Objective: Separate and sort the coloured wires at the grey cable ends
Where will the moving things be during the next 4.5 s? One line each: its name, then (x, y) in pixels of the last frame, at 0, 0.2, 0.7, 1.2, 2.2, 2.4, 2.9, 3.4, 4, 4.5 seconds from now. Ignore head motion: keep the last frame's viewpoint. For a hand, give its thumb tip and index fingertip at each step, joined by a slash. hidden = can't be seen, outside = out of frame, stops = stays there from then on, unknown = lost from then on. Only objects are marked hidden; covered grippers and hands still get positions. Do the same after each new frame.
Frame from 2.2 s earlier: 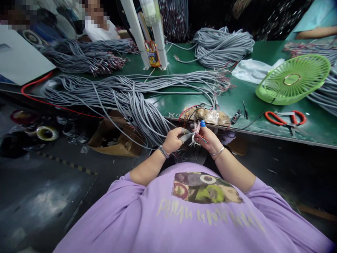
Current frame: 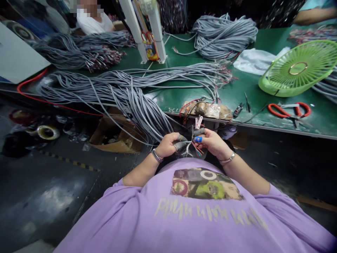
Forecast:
grey cable with coloured wire ends: (187, 143) (187, 143) (184, 128) (190, 130) (192, 131) (191, 130) (191, 131) (191, 133) (175, 144) (185, 147)
left hand: (187, 144)/(187, 142) (187, 145)/(186, 144) (185, 131)/(185, 128) (191, 132)/(190, 130) (193, 133)/(192, 132) (193, 132)/(191, 131) (193, 132)/(192, 131) (192, 135)/(191, 134) (178, 146)/(178, 145) (185, 149)/(186, 146)
right hand: (195, 140)/(197, 135) (199, 136)/(201, 133) (207, 124)/(203, 129) (200, 114)/(198, 122) (199, 114)/(196, 120) (201, 112)/(197, 121) (199, 111)/(197, 119) (201, 112)/(197, 121) (184, 149)/(178, 141) (205, 129)/(211, 136)

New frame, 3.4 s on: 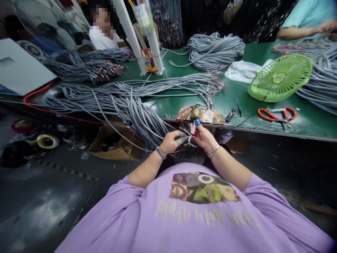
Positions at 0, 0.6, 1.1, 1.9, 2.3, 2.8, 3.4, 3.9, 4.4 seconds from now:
grey cable with coloured wire ends: (187, 138) (172, 148) (182, 151) (186, 135) (188, 138) (186, 145) (179, 143) (185, 134) (188, 137)
left hand: (188, 140)/(188, 138) (174, 150)/(175, 149) (181, 153)/(182, 150) (186, 137)/(187, 135) (188, 140)/(188, 138) (186, 148)/(187, 146) (178, 146)/(179, 142) (186, 136)/(186, 134) (188, 139)/(188, 137)
right hand: (196, 117)/(193, 127) (180, 153)/(174, 145) (200, 134)/(206, 140) (195, 119)/(195, 128) (196, 119)/(194, 128) (199, 122)/(197, 130) (199, 118)/(193, 129) (195, 118)/(192, 128) (196, 118)/(193, 128)

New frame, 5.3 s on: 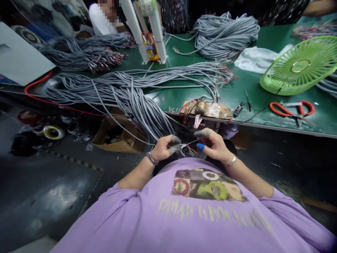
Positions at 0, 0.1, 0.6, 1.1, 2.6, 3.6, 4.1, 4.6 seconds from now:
grey cable with coloured wire ends: (182, 145) (182, 146) (185, 141) (183, 142) (190, 129) (189, 137) (185, 142) (186, 138)
left hand: (181, 148)/(179, 144) (181, 149)/(180, 145) (182, 144)/(184, 142) (181, 144)/(181, 145) (189, 131)/(191, 127) (189, 138)/(192, 136) (184, 145)/(186, 142) (185, 140)/(187, 137)
right hand: (198, 145)/(195, 137) (194, 152)/(189, 142) (196, 147)/(192, 144) (189, 144)/(188, 130) (199, 114)/(199, 124) (204, 115)/(200, 124) (204, 118)/(199, 125) (203, 113)/(198, 123)

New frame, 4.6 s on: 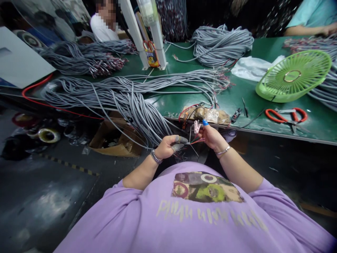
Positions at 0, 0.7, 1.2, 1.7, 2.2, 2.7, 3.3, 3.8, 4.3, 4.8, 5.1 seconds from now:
grey cable with coloured wire ends: (185, 143) (190, 139) (186, 151) (179, 121) (167, 92) hidden hidden hidden hidden hidden hidden
grey cable with coloured wire ends: hidden hidden hidden hidden hidden hidden (212, 124) (185, 135) (187, 144) (187, 143) (185, 139)
left hand: (184, 145)/(187, 142) (190, 141)/(193, 139) (186, 151)/(189, 150) (181, 122)/(184, 119) (166, 95)/(165, 90) unknown
right hand: (202, 118)/(197, 128) (200, 115)/(196, 125) (206, 120)/(198, 130) (222, 114)/(225, 121) (221, 113)/(228, 121) (221, 113)/(226, 120) (220, 112)/(225, 120) (221, 114)/(224, 121) (193, 131)/(193, 131) (206, 130)/(206, 134) (209, 135)/(205, 134)

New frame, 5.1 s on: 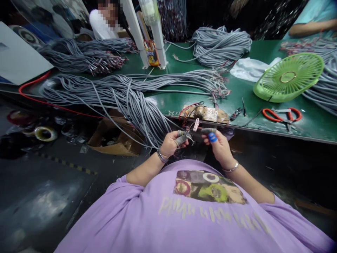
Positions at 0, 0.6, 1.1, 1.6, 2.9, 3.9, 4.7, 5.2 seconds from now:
grey cable with coloured wire ends: (185, 136) (185, 136) (180, 134) (183, 135) (184, 133) (194, 136) (184, 134) (185, 145)
left hand: (188, 137)/(188, 139) (187, 134)/(187, 131) (183, 133)/(182, 137) (186, 136)/(185, 140) (185, 134)/(185, 130) (193, 140)/(193, 137) (185, 137)/(185, 140) (186, 149)/(187, 150)
right hand: (209, 132)/(205, 131) (181, 159)/(187, 163) (190, 139)/(189, 139) (189, 134)/(190, 135) (190, 140)/(190, 136) (199, 138)/(202, 144) (200, 136)/(206, 128) (187, 138)/(194, 143)

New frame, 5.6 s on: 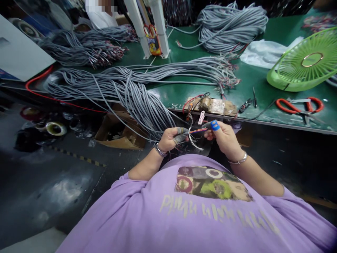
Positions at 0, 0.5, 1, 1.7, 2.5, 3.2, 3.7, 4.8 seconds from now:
left hand: (187, 137)/(189, 136) (189, 137)/(192, 134) (185, 131)/(185, 130) (188, 138)/(190, 135) stops
right hand: (212, 122)/(206, 130) (193, 137)/(192, 138) (189, 158)/(191, 160) (190, 137)/(194, 133) stops

